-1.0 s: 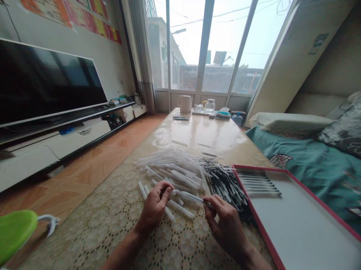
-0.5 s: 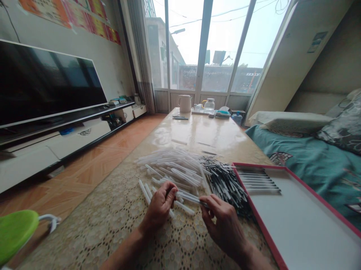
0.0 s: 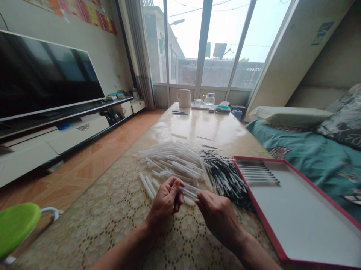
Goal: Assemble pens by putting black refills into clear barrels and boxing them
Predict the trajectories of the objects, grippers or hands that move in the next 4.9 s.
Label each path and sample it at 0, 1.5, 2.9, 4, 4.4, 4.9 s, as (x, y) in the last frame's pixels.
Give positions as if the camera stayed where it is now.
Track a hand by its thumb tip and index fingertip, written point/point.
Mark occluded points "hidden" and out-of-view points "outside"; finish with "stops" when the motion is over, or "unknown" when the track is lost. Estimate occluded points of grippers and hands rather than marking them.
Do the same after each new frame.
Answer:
clear pen with black refill: (190, 192) (273, 185) (261, 184) stops
clear pen barrel: hidden hidden (190, 188) (169, 179) (163, 175) (166, 177)
black pen refill: hidden hidden hidden hidden (195, 175) (189, 185)
left hand: (180, 180)/(183, 186) (176, 180)/(178, 175) (179, 183)/(179, 182) (171, 173)/(174, 180) (167, 175)/(167, 175) (173, 175)/(172, 177)
right hand: (198, 200)/(199, 205) (286, 185)/(280, 182) (204, 193)/(202, 195) (227, 180)/(228, 183) (214, 187)/(208, 182) (208, 195)/(202, 190)

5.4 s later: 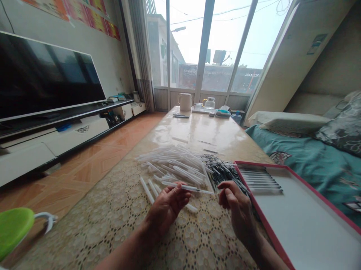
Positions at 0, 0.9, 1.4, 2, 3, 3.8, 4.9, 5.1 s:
small black pen plug: hidden hidden (211, 191) (203, 195) (203, 198) hidden hidden hidden
left hand: (182, 186)/(183, 186) (176, 184)/(177, 182) (181, 185)/(181, 183) (188, 190)/(188, 189) (191, 192)/(191, 190) stops
right hand: (225, 191)/(217, 192) (234, 203)/(226, 202) (211, 194)/(211, 192) (204, 199)/(203, 197) (205, 196)/(204, 210) stops

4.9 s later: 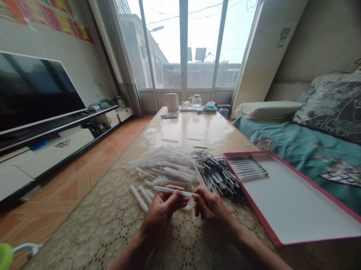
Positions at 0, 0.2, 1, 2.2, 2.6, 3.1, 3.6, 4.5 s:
clear pen barrel: (174, 191) (174, 192) (190, 180) (185, 189) (183, 190) (185, 198) (185, 202) (253, 178)
left hand: (182, 191)/(182, 190) (181, 191)/(183, 191) (174, 202)/(181, 195) (166, 183)/(165, 180) (172, 187)/(172, 184) (179, 191)/(180, 193) (180, 195)/(181, 198) (173, 187)/(173, 182)
right hand: (194, 196)/(195, 205) (194, 196)/(196, 207) (201, 189)/(199, 193) (203, 197)/(199, 197) (200, 197)/(197, 198) (196, 203)/(198, 210) (192, 206)/(194, 222) (261, 174)/(258, 174)

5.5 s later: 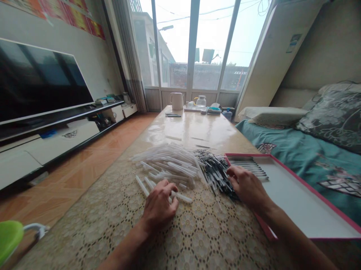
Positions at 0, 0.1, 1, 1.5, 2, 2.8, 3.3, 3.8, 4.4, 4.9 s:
clear pen barrel: (181, 197) (181, 197) (183, 189) (168, 173) (157, 174) (171, 178) (167, 175) (169, 176) (177, 179) (178, 180)
black pen refill: hidden hidden hidden (220, 168) (192, 179) (186, 183) hidden hidden hidden hidden
left hand: (174, 196)/(179, 193) (174, 199)/(179, 194) (179, 193)/(184, 190) (177, 180)/(171, 179) (160, 174)/(159, 173) (174, 181)/(174, 177) (165, 178)/(167, 174) (168, 178)/(169, 176) (177, 180)/(177, 179) (181, 182)/(180, 180)
right hand: (231, 176)/(229, 177) (225, 180)/(222, 180) (218, 179)/(218, 182) (226, 172)/(225, 174) (212, 181)/(211, 186) (201, 188)/(201, 197) (221, 181)/(220, 183) (221, 184)/(218, 187) (198, 186)/(197, 185) (197, 185)/(196, 186)

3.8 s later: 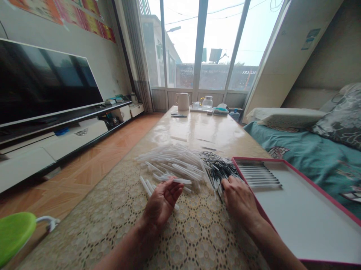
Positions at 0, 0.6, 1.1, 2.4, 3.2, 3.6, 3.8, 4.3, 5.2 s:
clear pen barrel: (174, 180) (182, 184) (183, 186) (184, 186) (184, 186) (184, 186) (184, 186) (185, 190) (197, 180)
left hand: (173, 181)/(174, 179) (182, 184)/(181, 182) (186, 186)/(185, 183) (186, 186)/(185, 184) (187, 186)/(186, 185) (186, 185)/(186, 185) (186, 185)/(186, 185) (194, 193)/(194, 191) (182, 196)/(190, 187)
right hand: (228, 189)/(225, 192) (204, 192)/(203, 190) (203, 191)/(202, 191) (203, 191)/(203, 198) (204, 191)/(205, 203) (204, 191)/(206, 205) (203, 191)/(203, 199) (201, 194)/(201, 197) (206, 190)/(206, 196)

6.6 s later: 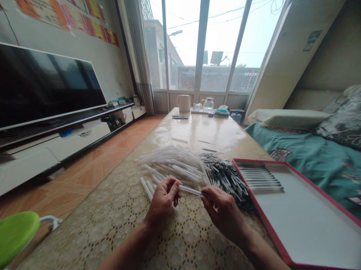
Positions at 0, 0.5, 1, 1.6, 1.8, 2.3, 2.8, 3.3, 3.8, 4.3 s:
clear pen barrel: (191, 191) (191, 196) (191, 195) (264, 186) (266, 194) (268, 194) (271, 194) stops
clear pen barrel: hidden hidden hidden hidden hidden hidden (208, 183) (181, 186) (179, 185) (171, 180)
left hand: (183, 182)/(181, 187) (186, 188)/(183, 194) (185, 187)/(185, 187) (181, 185)/(181, 179) (182, 184)/(182, 179) (178, 181)/(178, 180) (179, 182)/(180, 184) (185, 185)/(187, 183) (178, 180)/(179, 183) (174, 180)/(174, 180)
right hand: (203, 198)/(201, 200) (200, 201)/(202, 210) (198, 199)/(200, 210) (275, 188)/(272, 187) (279, 196)/(273, 194) (248, 185)/(246, 185) (213, 185)/(214, 185) (200, 191)/(198, 192) (223, 182)/(224, 184) (227, 177)/(227, 178)

